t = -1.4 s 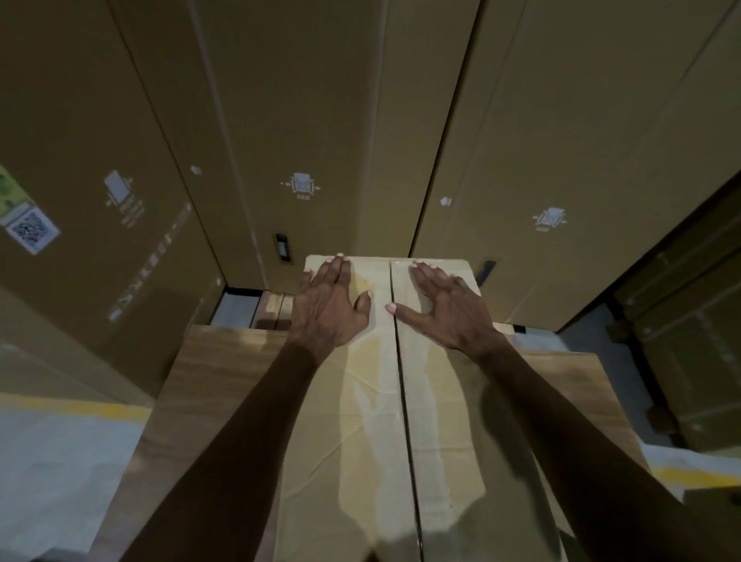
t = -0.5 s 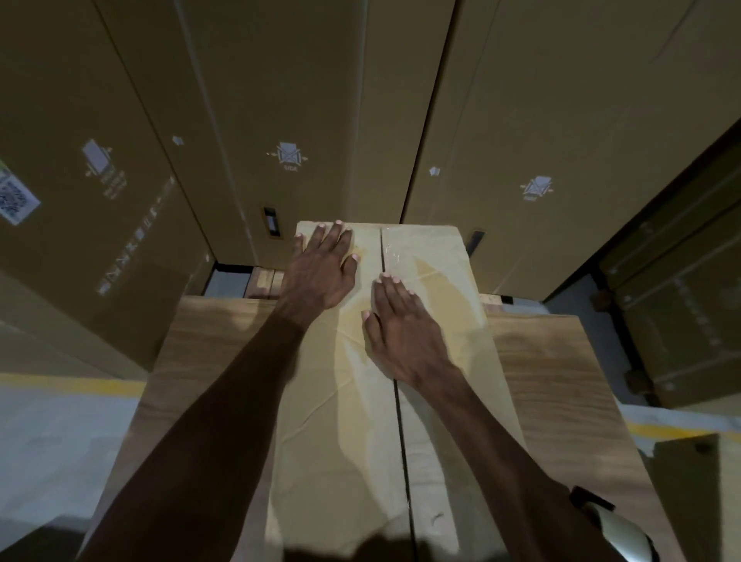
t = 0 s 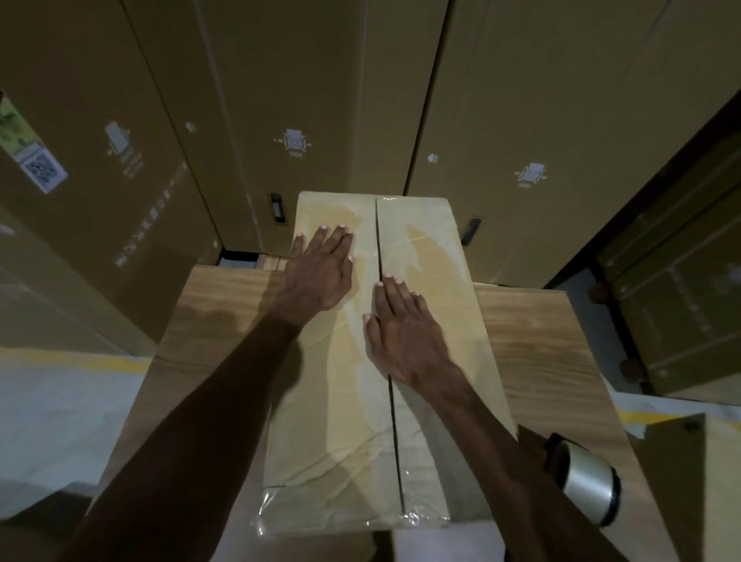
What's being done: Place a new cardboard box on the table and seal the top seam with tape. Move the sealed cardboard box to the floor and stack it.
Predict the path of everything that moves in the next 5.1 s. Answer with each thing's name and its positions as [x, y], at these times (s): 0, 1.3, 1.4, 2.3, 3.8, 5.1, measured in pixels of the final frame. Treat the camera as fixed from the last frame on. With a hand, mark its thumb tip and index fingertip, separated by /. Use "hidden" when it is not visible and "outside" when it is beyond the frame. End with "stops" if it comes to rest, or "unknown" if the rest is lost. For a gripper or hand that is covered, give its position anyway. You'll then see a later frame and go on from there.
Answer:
cardboard box with peeled patches: [384, 342] [384, 342] [384, 342] [431, 369] outside outside
left hand: [350, 257]/[346, 232] [351, 417]/[340, 370] [352, 432]/[342, 379] outside/[399, 482] outside outside
right hand: [371, 315]/[381, 286] [388, 543]/[405, 454] outside/[428, 462] outside/[554, 504] outside outside

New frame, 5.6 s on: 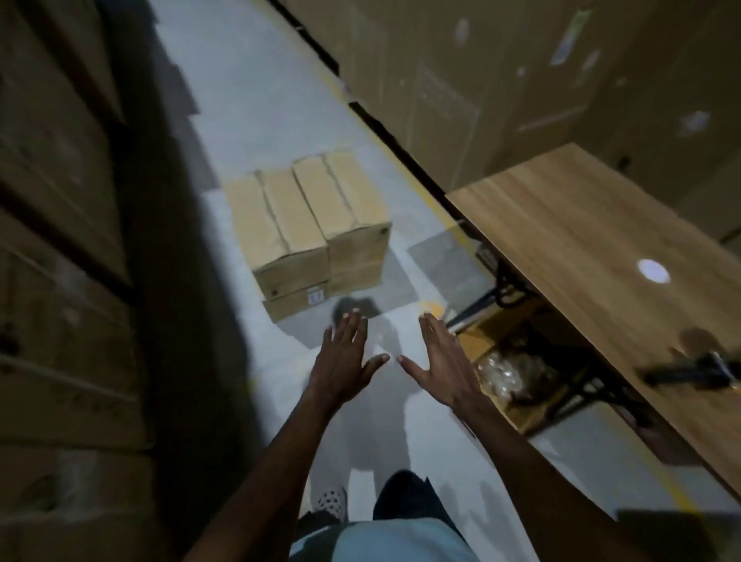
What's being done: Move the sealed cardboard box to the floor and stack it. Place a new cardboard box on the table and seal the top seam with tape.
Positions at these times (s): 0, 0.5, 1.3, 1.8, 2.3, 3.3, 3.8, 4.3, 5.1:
cardboard box with torn seam: [276, 228] [276, 228] [276, 228] [275, 227] [272, 195] [618, 202] [656, 233] [674, 225] [676, 223]
yellow and black tape dispenser: [706, 371] [706, 371] [706, 371] [706, 371] [706, 371] [706, 371] [706, 371] [706, 371] [732, 376]
left hand: [390, 350]/[363, 319] [333, 214]/[308, 202] [272, 204]/[248, 204] [272, 210]/[245, 212] [270, 156]/[235, 164] [654, 153]/[616, 134] [693, 190]/[674, 168] [717, 206]/[724, 190] [714, 222]/[722, 205]
right hand: [399, 352]/[423, 314] [350, 217]/[361, 194] [276, 201]/[297, 192] [272, 213]/[291, 197] [271, 162]/[295, 151] [660, 161]/[697, 187] [708, 201]/outside outside [685, 358]/[685, 367]

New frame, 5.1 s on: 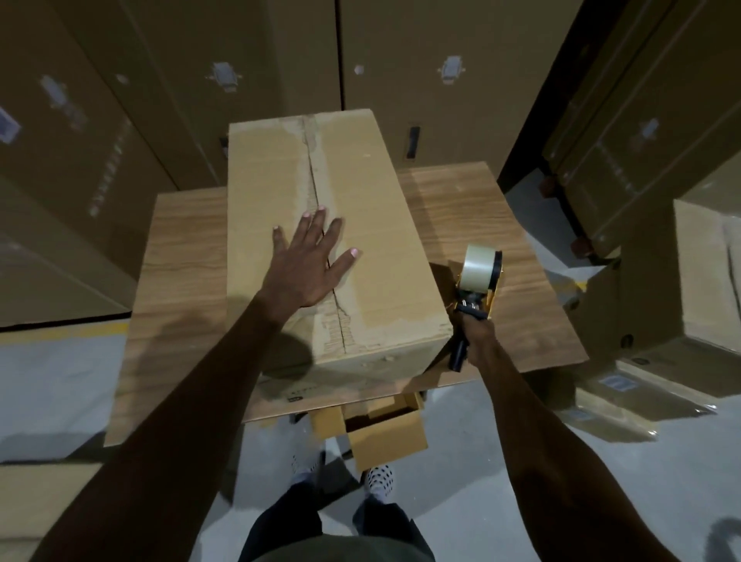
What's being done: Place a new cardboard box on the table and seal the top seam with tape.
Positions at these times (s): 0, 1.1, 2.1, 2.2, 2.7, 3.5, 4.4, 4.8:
yellow and black tape dispenser: [475, 295] [442, 143] [420, 129] [419, 130] [411, 149] [352, 150] [334, 149] [333, 151]
left hand: [355, 251]/[337, 214] [371, 150]/[370, 121] [353, 122]/[363, 147] [360, 123]/[363, 149] [344, 153]/[344, 133] [298, 103]/[281, 85] [293, 107]/[290, 105] [300, 115]/[306, 116]
right hand: [448, 319]/[452, 318] [415, 181]/[410, 190] [396, 171]/[392, 179] [397, 171]/[395, 182] [401, 199]/[398, 209] [339, 190]/[336, 199] [321, 183]/[318, 191] [319, 183]/[318, 197]

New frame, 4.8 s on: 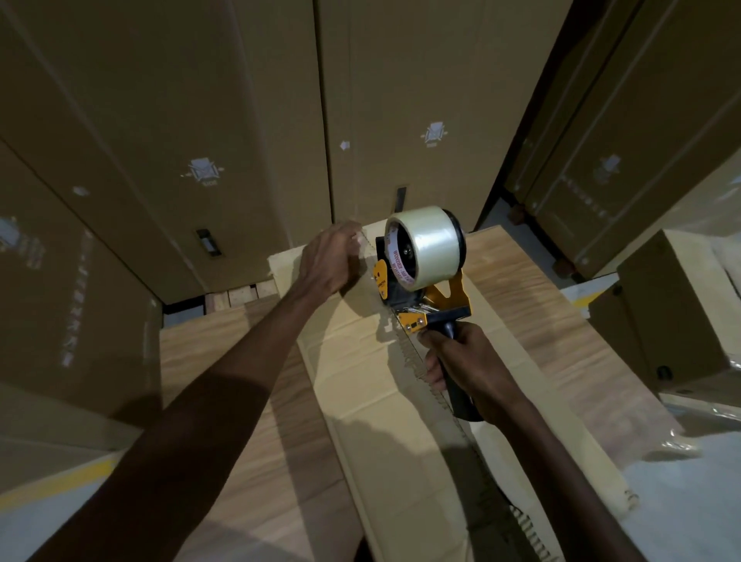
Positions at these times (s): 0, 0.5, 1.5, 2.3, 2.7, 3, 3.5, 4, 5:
yellow and black tape dispenser: [425, 290] [422, 298] [452, 343] [498, 425] [562, 524] [584, 556] outside outside outside
left hand: [354, 239]/[356, 235] [358, 252]/[357, 231] [384, 278]/[365, 245] [406, 324]/[384, 286] [408, 327]/[385, 292] [455, 401]/[427, 348] [468, 410]/[430, 360] [500, 466]/[461, 402] [501, 468]/[460, 403]
right hand: [421, 332]/[421, 348] [421, 344]/[429, 364] [453, 390]/[459, 409] [499, 471]/[528, 503] outside outside outside outside outside

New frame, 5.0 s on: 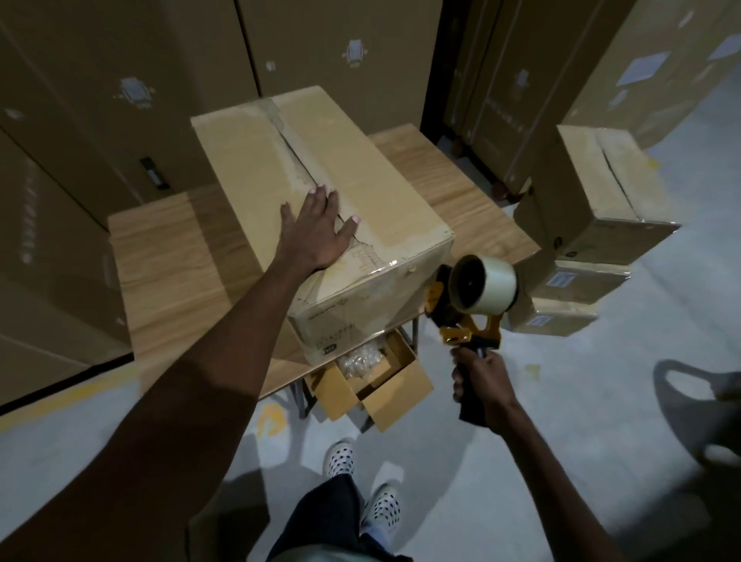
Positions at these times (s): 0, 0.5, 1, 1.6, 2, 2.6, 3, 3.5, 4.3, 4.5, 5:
yellow and black tape dispenser: [471, 315] [512, 203] [485, 193] [469, 233] [469, 235] [474, 228] stops
left hand: [355, 217]/[332, 189] [362, 199]/[330, 175] [363, 190]/[322, 170] [364, 191]/[324, 170] [352, 189]/[322, 175] [377, 261]/[347, 224] [382, 283]/[342, 232] [374, 297]/[342, 232] [314, 218]/[296, 194] [291, 189]/[275, 166] [253, 116]/[247, 97]
right hand: [454, 355]/[460, 364] [491, 234]/[500, 240] [476, 222]/[479, 223] [462, 254]/[465, 263] [457, 253]/[471, 269] [406, 223]/[407, 213] [382, 265]/[385, 233] [386, 280]/[384, 231] [347, 204]/[340, 188] [324, 181]/[315, 163] [273, 128]/[273, 107]

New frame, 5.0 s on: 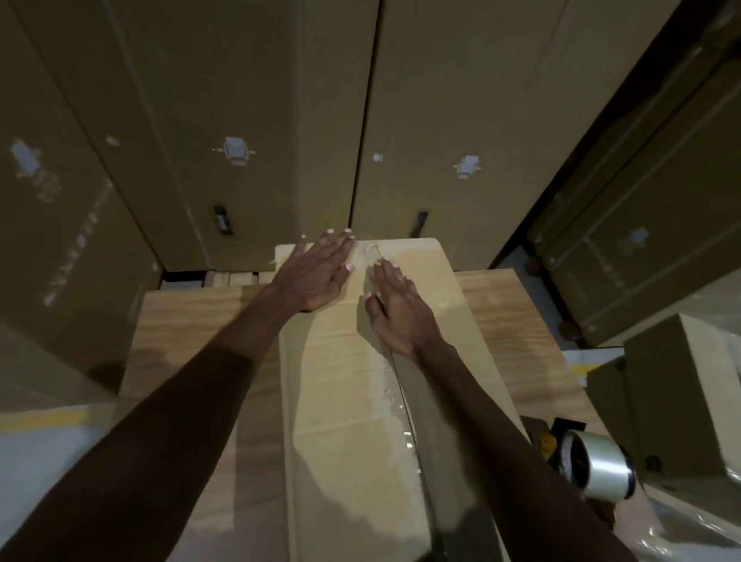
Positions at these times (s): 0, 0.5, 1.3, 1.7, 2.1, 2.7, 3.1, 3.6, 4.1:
left hand: [350, 264]/[350, 235] [351, 254]/[355, 235] [353, 256]/[355, 232] [369, 281]/[369, 250] [387, 314]/[374, 274] [394, 345]/[383, 305] [396, 353]/[384, 313] [401, 395]/[395, 361] [417, 455]/[409, 398]
right hand: [371, 295]/[378, 261] [360, 283]/[370, 255] [358, 338]/[374, 298] [361, 358]/[377, 317] [364, 389]/[382, 341] [370, 448]/[390, 389] [390, 519]/[404, 443] outside/[414, 483] outside/[423, 530]

